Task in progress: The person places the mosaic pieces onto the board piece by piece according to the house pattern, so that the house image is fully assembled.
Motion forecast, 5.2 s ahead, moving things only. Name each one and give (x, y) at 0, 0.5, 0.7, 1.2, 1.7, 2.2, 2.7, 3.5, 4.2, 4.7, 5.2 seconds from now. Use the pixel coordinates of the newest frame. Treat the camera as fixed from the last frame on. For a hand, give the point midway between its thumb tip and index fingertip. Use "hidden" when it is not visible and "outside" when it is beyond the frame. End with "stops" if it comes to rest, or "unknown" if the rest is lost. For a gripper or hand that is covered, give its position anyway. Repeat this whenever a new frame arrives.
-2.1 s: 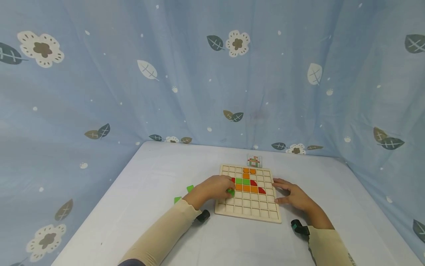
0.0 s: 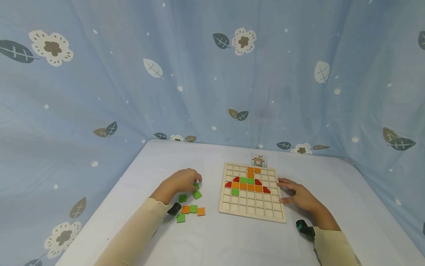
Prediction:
green square tile: (197, 185) (196, 184) (197, 183) (201, 184) (207, 186) (212, 188) (220, 193) (228, 195) (234, 196) stops
left hand: (196, 189) (195, 189) (196, 188) (201, 187) (207, 189) (213, 192) (220, 197) (228, 201) (234, 203) stops

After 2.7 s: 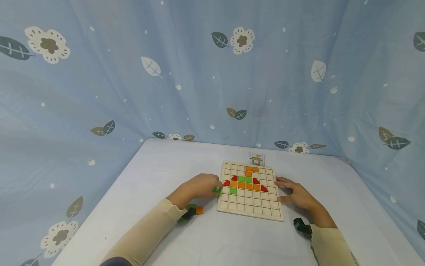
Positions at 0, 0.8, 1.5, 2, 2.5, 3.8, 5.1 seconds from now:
green square tile: (218, 191) (226, 194) (232, 195) stops
left hand: (218, 196) (226, 200) (232, 202) (233, 203) (233, 203) (206, 194) (194, 198)

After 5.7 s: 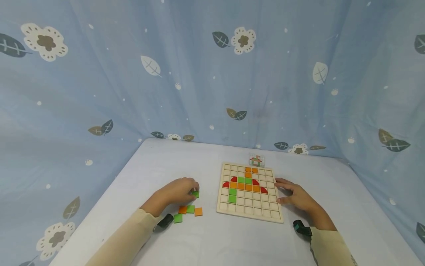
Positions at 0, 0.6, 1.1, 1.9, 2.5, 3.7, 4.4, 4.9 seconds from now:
green square tile: (196, 194) (197, 189) (202, 191) (216, 197) (226, 202) (232, 207) stops
left hand: (195, 198) (196, 193) (202, 195) (216, 202) (225, 209) (231, 213) (230, 211) (219, 203)

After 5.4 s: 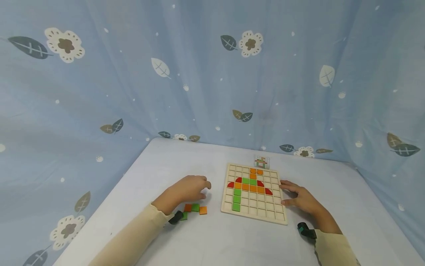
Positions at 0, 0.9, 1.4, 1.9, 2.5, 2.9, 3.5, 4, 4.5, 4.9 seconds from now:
green square tile: (185, 196) (185, 196) (186, 195) (189, 194) (199, 189) (208, 187) (216, 186) (223, 185) (230, 186) (234, 187)
left hand: (206, 197) (184, 197) (184, 200) (188, 199) (198, 193) (207, 191) (216, 191) (224, 190) (230, 191) (235, 190)

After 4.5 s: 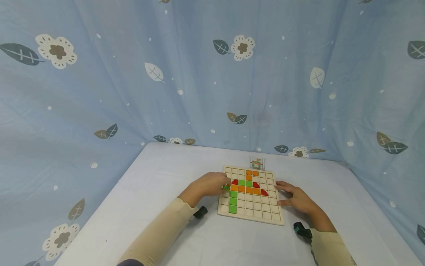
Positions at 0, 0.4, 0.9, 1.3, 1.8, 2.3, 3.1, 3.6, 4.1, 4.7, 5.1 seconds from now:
green square tile: (226, 188) (230, 188) (235, 188) (240, 188) (248, 190) (255, 194) (258, 196) stops
left hand: (226, 193) (231, 192) (236, 192) (240, 192) (249, 194) (257, 199) (260, 203) (260, 203) (249, 199) (227, 197) (214, 197)

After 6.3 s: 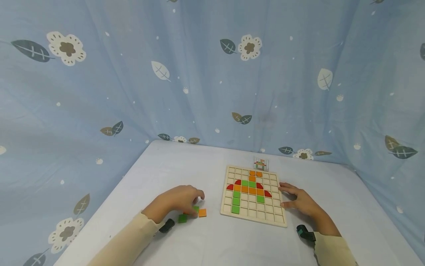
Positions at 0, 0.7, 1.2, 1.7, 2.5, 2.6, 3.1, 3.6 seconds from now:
green square tile: (196, 209) (196, 207) (203, 201) (216, 196) (239, 195) (242, 196) (250, 199) (258, 202)
left hand: (198, 211) (196, 212) (202, 207) (215, 202) (240, 201) (243, 202) (252, 206) (258, 209)

